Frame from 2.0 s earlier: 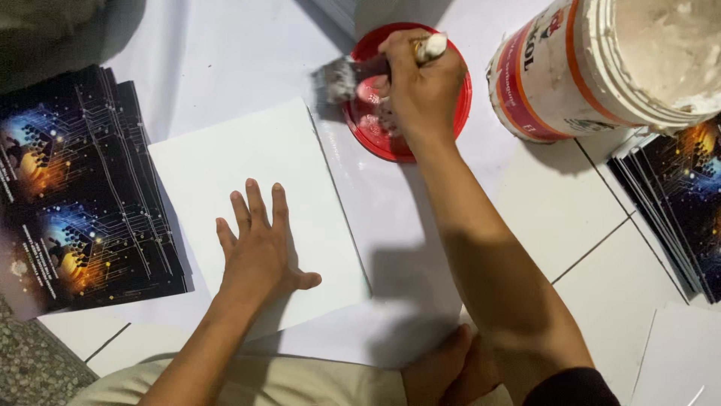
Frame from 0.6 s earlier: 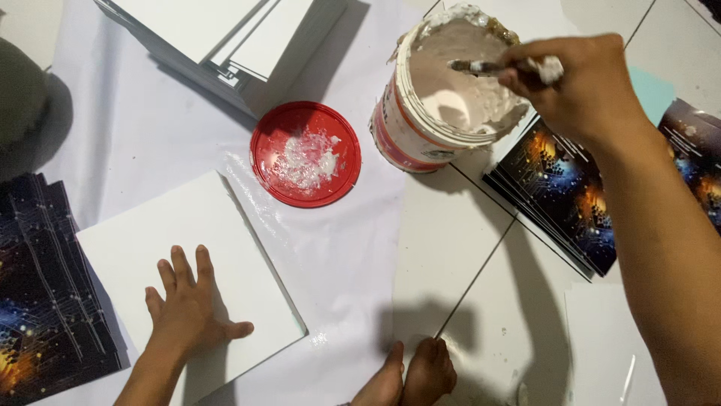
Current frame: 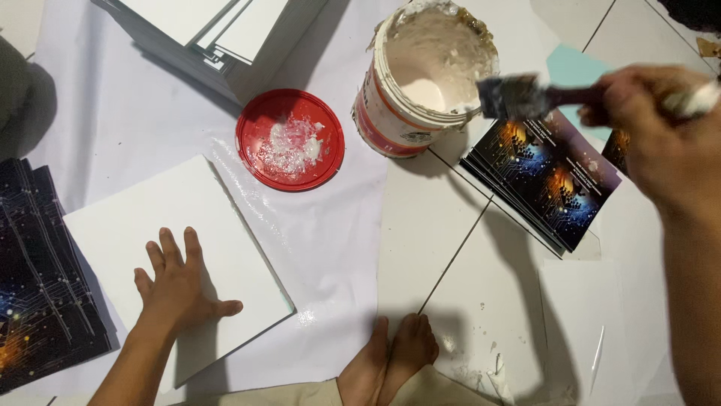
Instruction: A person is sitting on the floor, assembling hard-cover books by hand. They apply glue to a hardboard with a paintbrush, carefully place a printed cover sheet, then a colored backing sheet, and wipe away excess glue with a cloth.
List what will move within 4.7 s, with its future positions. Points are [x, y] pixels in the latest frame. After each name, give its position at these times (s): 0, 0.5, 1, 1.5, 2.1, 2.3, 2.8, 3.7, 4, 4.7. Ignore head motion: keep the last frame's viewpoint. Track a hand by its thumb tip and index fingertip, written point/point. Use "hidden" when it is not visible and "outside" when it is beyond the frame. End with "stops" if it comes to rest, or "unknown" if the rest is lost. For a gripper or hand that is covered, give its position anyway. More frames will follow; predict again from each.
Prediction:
paintbrush with purple handle: [575, 97] [561, 158] [302, 223] [317, 251] [329, 276] [331, 271] [325, 237] [260, 150] [254, 140] [324, 113]
right hand: [611, 95]/[602, 90] [601, 152]/[590, 146] [309, 209]/[309, 216] [331, 233]/[328, 240] [340, 261]/[335, 267] [341, 259]/[334, 263] [334, 230]/[328, 234] [266, 142]/[261, 149] [261, 129]/[255, 135] [336, 92]/[339, 101]

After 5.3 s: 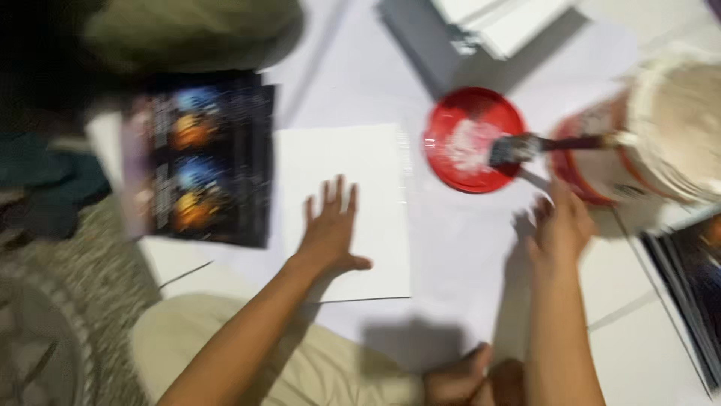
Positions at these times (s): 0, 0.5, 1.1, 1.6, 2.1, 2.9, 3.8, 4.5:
glossy printed cover sheet: [191, 158] [191, 158] [252, 179] [379, 218] [330, 238] [353, 208] [358, 215] [358, 213]
left hand: [370, 276]/[353, 194] [253, 219]/[215, 198] [276, 255]/[277, 234] [303, 307]/[301, 265] [300, 267]/[307, 271] [309, 210]/[272, 168] [310, 208]/[286, 178] [312, 209]/[285, 178]
right hand: [554, 184]/[553, 196] [575, 272]/[562, 274] [477, 267]/[474, 263] [456, 244]/[458, 239] [379, 340]/[414, 344] [339, 279]/[360, 237] [338, 286]/[361, 243] [337, 289]/[361, 246]

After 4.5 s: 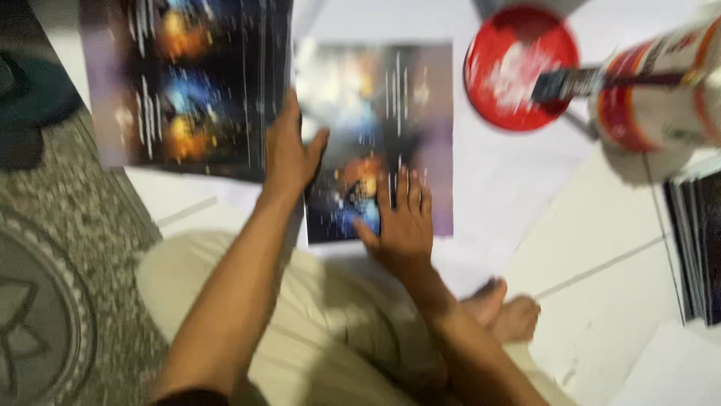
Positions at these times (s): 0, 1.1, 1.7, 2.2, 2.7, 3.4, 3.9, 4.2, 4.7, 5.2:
left hand: [326, 136]/[293, 95] [370, 96]/[355, 73] [321, 176]/[293, 148] [323, 173]/[292, 143] [324, 174]/[291, 145] [322, 171]/[292, 140] [323, 177]/[293, 147] [323, 177]/[293, 148] [322, 178]/[293, 145] [363, 215]/[352, 176]
right hand: [355, 225]/[383, 179] [354, 217]/[382, 172] [350, 219]/[379, 175] [351, 218]/[380, 172] [352, 218]/[381, 173] [350, 217]/[381, 173] [350, 220]/[379, 175] [350, 220]/[378, 176] [349, 220]/[379, 176] [424, 211]/[427, 183]

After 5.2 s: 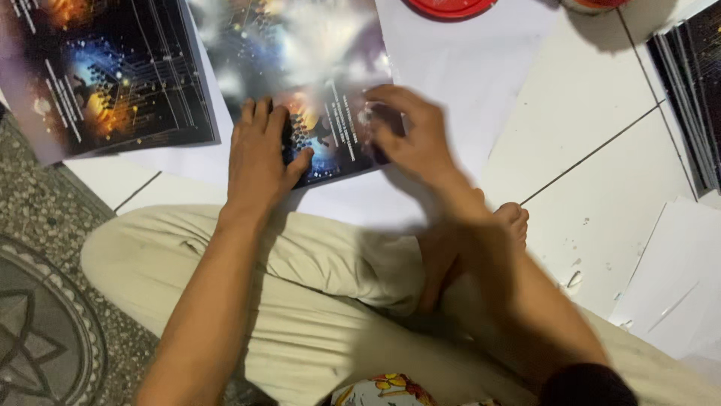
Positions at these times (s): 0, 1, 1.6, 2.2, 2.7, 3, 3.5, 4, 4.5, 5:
glossy printed cover sheet: [304, 73] [300, 68] [319, 67] [319, 71] [319, 71] [317, 72] [316, 71] [311, 71] [310, 81] [311, 78]
left hand: [312, 159]/[288, 119] [348, 179]/[346, 155] [350, 179]/[341, 151] [348, 179]/[341, 150] [347, 183]/[338, 151] [348, 183]/[338, 151] [348, 183]/[337, 148] [342, 183]/[334, 150] [280, 198]/[281, 179] [277, 200]/[274, 177]
right hand: [369, 138]/[363, 105] [389, 169]/[389, 162] [409, 156]/[412, 159] [409, 153]/[407, 157] [412, 159]/[410, 162] [412, 157]/[410, 161] [411, 159]/[409, 162] stops

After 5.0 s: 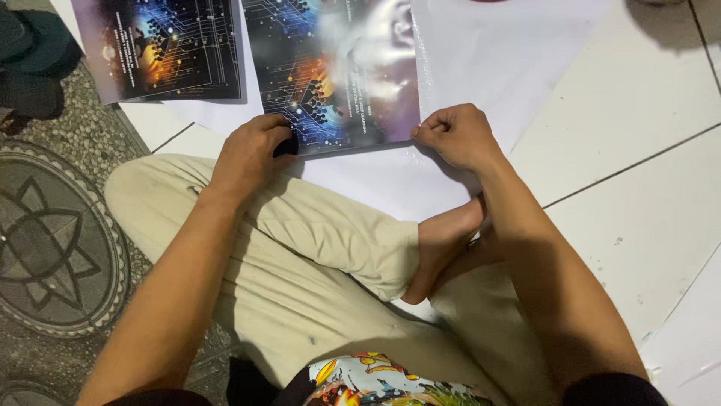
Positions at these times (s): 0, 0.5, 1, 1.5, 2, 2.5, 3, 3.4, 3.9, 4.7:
left hand: [290, 164]/[290, 141] [280, 165]/[281, 137] [280, 167]/[281, 136] [286, 166]/[270, 130] [283, 130]/[267, 119] [279, 128]/[267, 119] [279, 131]/[266, 120] [277, 129]/[265, 119] [290, 131]/[293, 96] [276, 26]/[256, 9]

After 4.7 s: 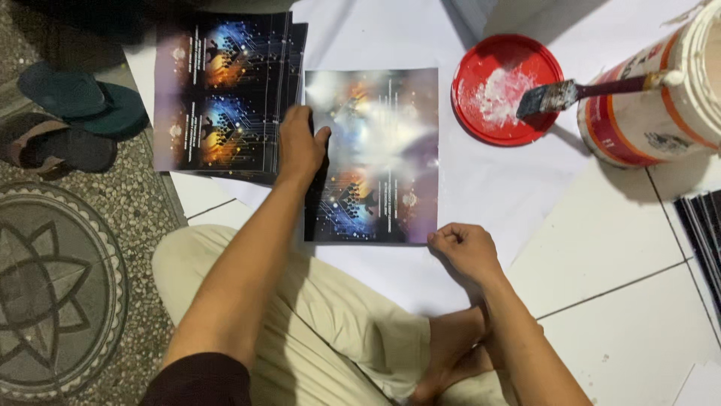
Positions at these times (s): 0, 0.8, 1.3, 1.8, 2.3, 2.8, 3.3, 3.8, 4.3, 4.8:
white wiping cloth: hidden hidden hidden hidden hidden hidden hidden [702, 331] [408, 163] [404, 189]
left hand: [328, 134]/[314, 120] [312, 125]/[303, 114] [314, 123]/[308, 108] [349, 162]/[338, 120] [356, 194]/[344, 122] [355, 191]/[356, 124] [357, 187]/[351, 133] [355, 200]/[371, 122] [368, 211]/[371, 121] [366, 207]/[370, 123]
right hand: [433, 242]/[437, 247] [433, 241]/[435, 247] [431, 241]/[435, 246] [436, 239]/[430, 245] [469, 249]/[472, 248] unknown

